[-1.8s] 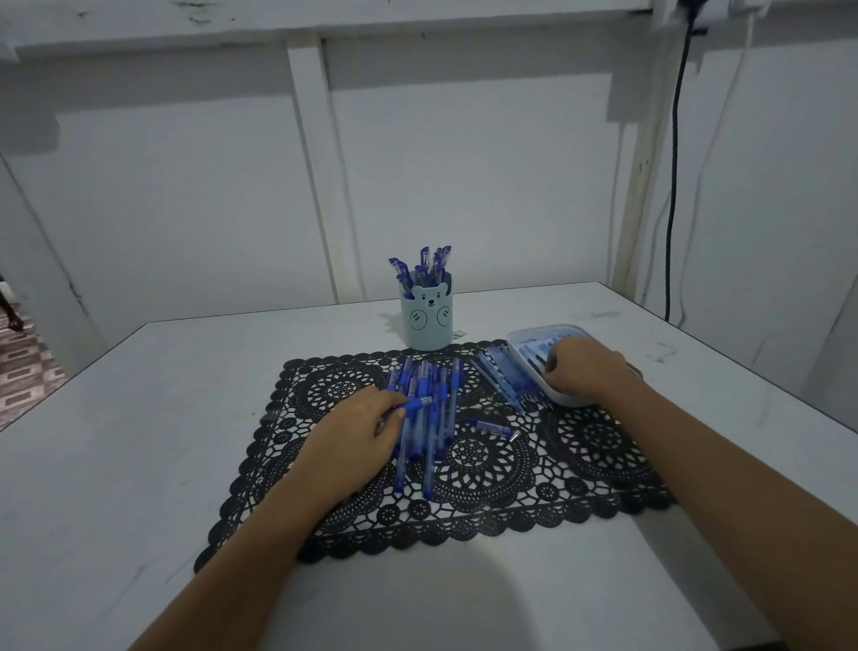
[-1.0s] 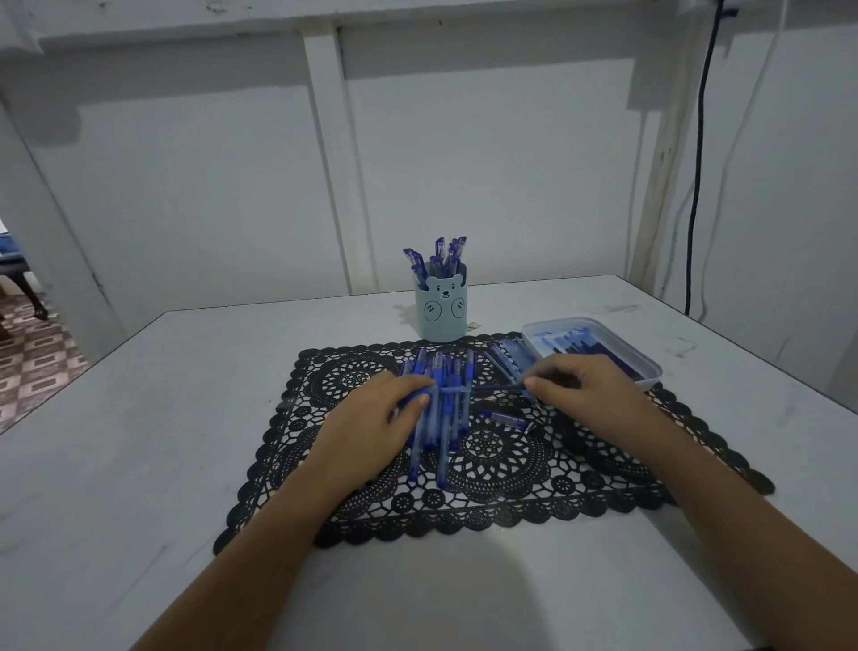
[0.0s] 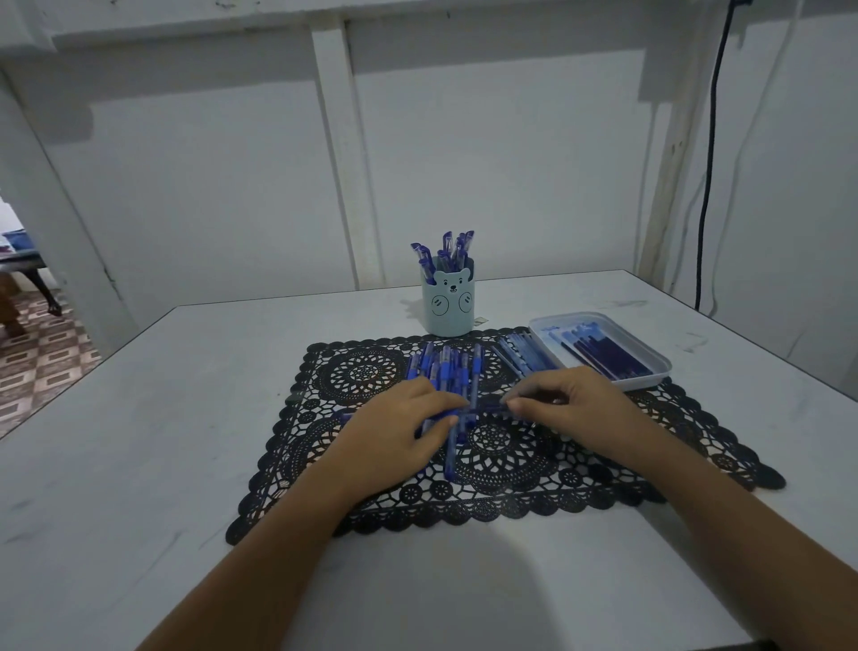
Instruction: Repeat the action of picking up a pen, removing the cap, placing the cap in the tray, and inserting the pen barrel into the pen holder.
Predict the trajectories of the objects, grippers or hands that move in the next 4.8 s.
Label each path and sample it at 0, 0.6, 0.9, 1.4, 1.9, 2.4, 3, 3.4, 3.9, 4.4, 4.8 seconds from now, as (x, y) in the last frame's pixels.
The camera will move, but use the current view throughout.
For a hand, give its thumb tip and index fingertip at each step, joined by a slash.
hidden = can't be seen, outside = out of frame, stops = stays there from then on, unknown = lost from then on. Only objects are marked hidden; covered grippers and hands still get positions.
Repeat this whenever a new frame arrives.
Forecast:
blue pen: (429, 420) (443, 417) (434, 408) (434, 409) (439, 412) (453, 415) (452, 419) (451, 420) (455, 420) (443, 412) (441, 412)
small metal pen tip: (536, 421) (536, 421) (536, 421) (535, 418) (497, 393) (489, 406) (492, 411) (490, 413) (486, 408) stops
left hand: (456, 414)/(470, 398) (467, 412)/(480, 399) (454, 401)/(467, 386) (454, 402)/(466, 384) (461, 406)/(473, 392) (477, 413)/(480, 406) (475, 416)/(476, 417) (473, 417)/(474, 417) (479, 416)/(480, 418) (467, 408)/(468, 405) (464, 409)/(466, 404)
right hand: (504, 403)/(495, 400) (489, 403)/(465, 384) (529, 404)/(522, 400) (527, 400)/(514, 393) (499, 392)/(489, 381) (483, 390)/(479, 402) (479, 408)/(485, 419) (487, 389)/(498, 429) (483, 405)/(493, 426) (501, 409)/(501, 395) (499, 395)/(487, 397)

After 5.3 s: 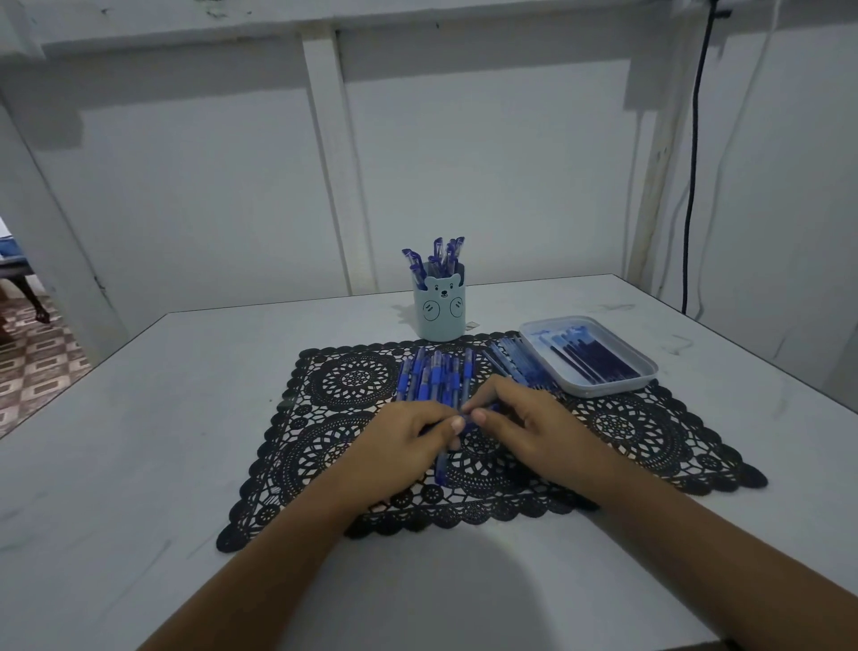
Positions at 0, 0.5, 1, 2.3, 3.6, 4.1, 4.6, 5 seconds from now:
blue pen: (440, 421) (402, 326) (409, 215) hidden hidden hidden hidden hidden
blue pen: hidden hidden (400, 401) (394, 387) (427, 402) (446, 414) stops
blue pen cap: (468, 415) (428, 307) (396, 178) hidden hidden hidden hidden hidden
small metal pen tip: hidden hidden hidden hidden (469, 391) (485, 406) stops
left hand: (462, 415)/(467, 440) (414, 320)/(421, 311) (402, 194)/(397, 188) (389, 403)/(376, 405) (424, 402)/(426, 397) (442, 413)/(449, 407) (441, 414)/(446, 417) (440, 414)/(447, 417)
right hand: (469, 414)/(464, 417) (490, 404)/(477, 374) (485, 405)/(466, 379) (489, 412)/(474, 391) (508, 406)/(493, 392) (480, 399)/(488, 420) (479, 414)/(484, 412) (475, 408)/(478, 412)

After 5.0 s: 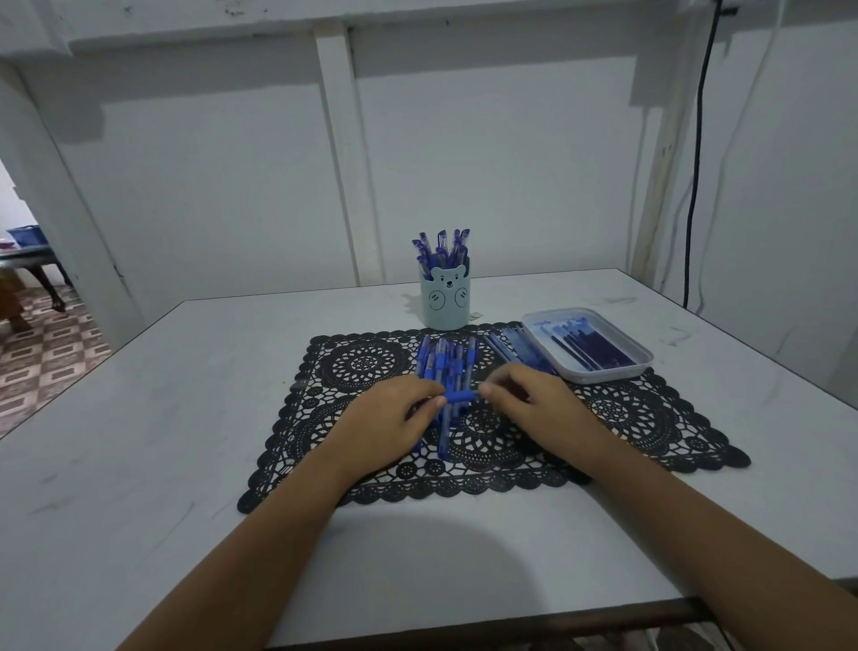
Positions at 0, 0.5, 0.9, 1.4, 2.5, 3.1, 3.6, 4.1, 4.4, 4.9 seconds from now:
blue pen: (448, 397) (433, 385) stops
blue ink refill: hidden hidden hidden hidden hidden hidden (550, 314) (503, 380) stops
left hand: (443, 395)/(449, 398) (427, 379)/(435, 376) (427, 378)/(433, 373) (428, 378)/(434, 372) (421, 374)/(427, 369) (423, 378)/(429, 374) stops
right hand: (476, 389)/(478, 393) (492, 401)/(480, 391) (482, 422)/(461, 400) (483, 408)/(476, 399) (582, 330)/(578, 327) (566, 325)/(566, 333) (568, 321)/(571, 326) (526, 379)/(515, 378) stops

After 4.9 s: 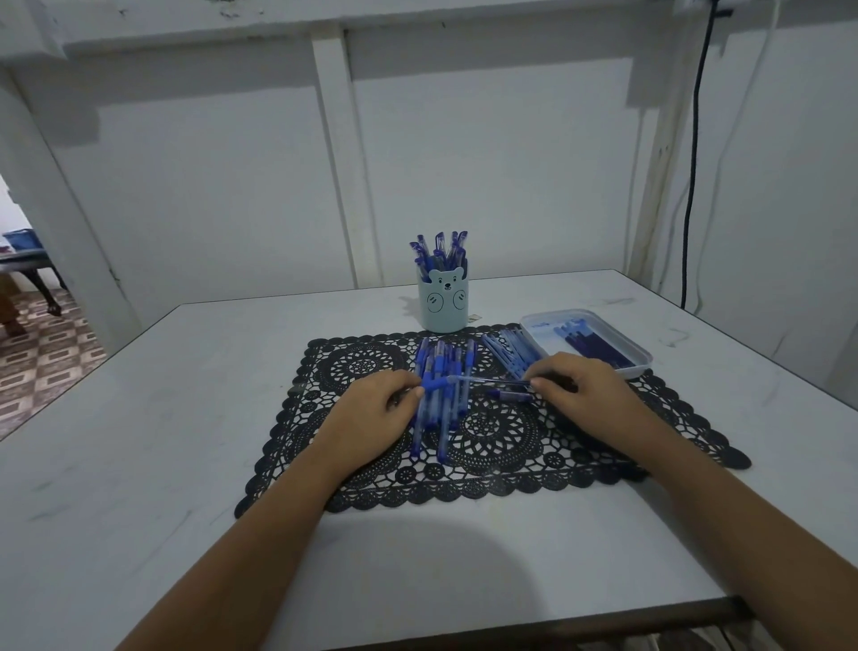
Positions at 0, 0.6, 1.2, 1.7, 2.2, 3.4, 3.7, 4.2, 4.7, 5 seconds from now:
blue pen: (428, 385) (446, 397) (443, 392) (445, 392) (458, 395) (459, 397) (445, 394) (446, 396) (456, 409) (463, 401)
blue pen cap: (512, 396) hidden hidden hidden hidden hidden (514, 396) (503, 392) (480, 403) (490, 393)
left hand: (420, 386)/(426, 381) (442, 397)/(448, 394) (438, 392)/(443, 384) (440, 392)/(445, 385) (453, 397)/(460, 394) (457, 399)/(458, 398) (443, 397)/(444, 390) (447, 397)/(449, 389) (457, 402)/(459, 417) (470, 407)/(468, 389)
right hand: (532, 381)/(519, 378) (507, 382)/(508, 384) (488, 416)/(477, 398) (499, 384)/(496, 379) (494, 374)/(497, 404) (501, 374)/(505, 411) (505, 395)/(506, 377) (500, 390)/(489, 391) (480, 399)/(473, 398) (476, 397)/(470, 391)

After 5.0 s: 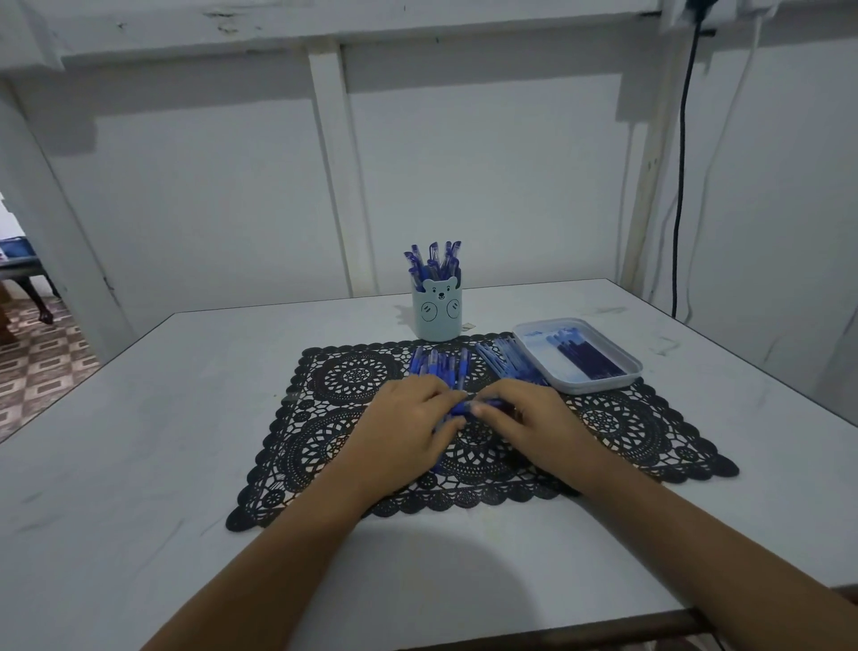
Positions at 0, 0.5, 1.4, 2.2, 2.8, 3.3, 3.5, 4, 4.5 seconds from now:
blue pen: (456, 409) (404, 254) hidden hidden hidden hidden hidden hidden hidden
blue pen: hidden hidden (413, 383) (412, 377) (408, 376) (398, 377) (393, 376) (432, 376) (451, 401)
blue pen: hidden (415, 420) (415, 420) (415, 420) (426, 405) (413, 401) (395, 455) stops
blue pen cap: (483, 401) (399, 221) hidden hidden hidden hidden hidden hidden hidden
blue pen cap: hidden hidden hidden hidden hidden hidden hidden (474, 366) (478, 404)
left hand: (462, 416)/(461, 397) (406, 236)/(401, 229) (431, 234)/(426, 226) (420, 382)/(413, 386) (415, 402)/(406, 406) (384, 386)/(376, 389) (370, 371)/(360, 375) (424, 376)/(429, 372) (463, 400)/(461, 391)
right hand: (469, 406)/(463, 400) (488, 408)/(484, 384) (488, 406)/(481, 381) (488, 410)/(483, 387) (488, 410)/(482, 386) (488, 411)/(482, 385) (488, 410)/(482, 385) (487, 396)/(486, 351) (475, 408)/(483, 415)

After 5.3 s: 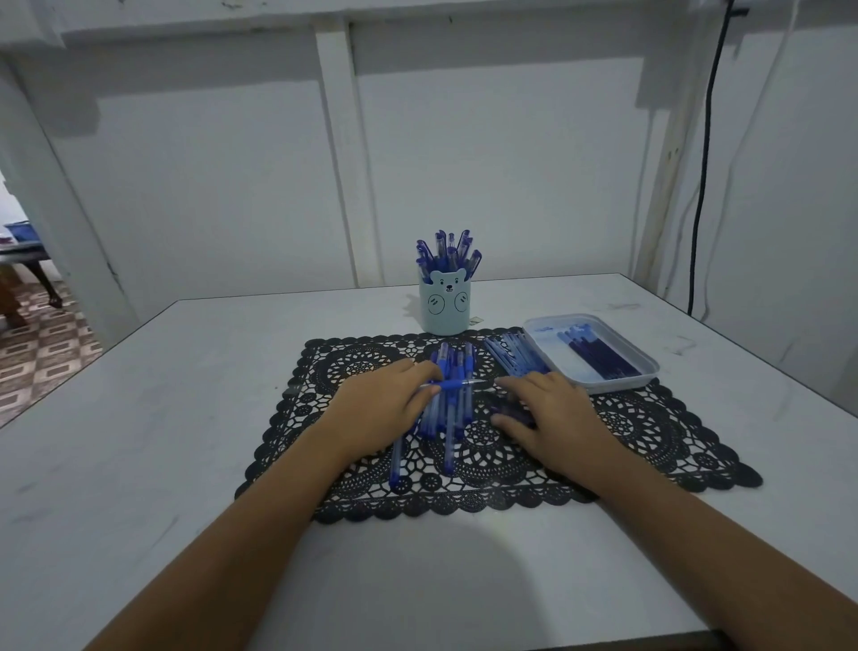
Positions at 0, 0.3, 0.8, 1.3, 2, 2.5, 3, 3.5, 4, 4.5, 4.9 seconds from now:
blue pen: (440, 385) (459, 390) (464, 390) (463, 398) (462, 400) (434, 390) (437, 390) (436, 385) (413, 368) stops
empty pen refill: hidden hidden hidden hidden hidden hidden hidden (489, 378) (525, 372) (528, 365) (528, 365)
small metal pen tip: (477, 381) (496, 386) (499, 387) (502, 392) (497, 398) (505, 395) hidden hidden hidden hidden hidden
left hand: (440, 378)/(446, 373) (455, 388)/(463, 384) (458, 389)/(470, 387) (457, 393)/(469, 398) (459, 397)/(471, 397) (431, 385)/(441, 386) (432, 383)/(442, 385) (439, 382)/(445, 381) (406, 370)/(412, 364) stops
right hand: (492, 410)/(491, 375) (499, 372)/(505, 413) (499, 371)/(501, 402) (486, 403)/(488, 396) (487, 388)/(494, 403) (505, 397)/(497, 392) (489, 419)/(476, 396) (510, 372)/(507, 382) (546, 372)/(555, 372) (565, 334)/(565, 341) (584, 353)/(600, 360)

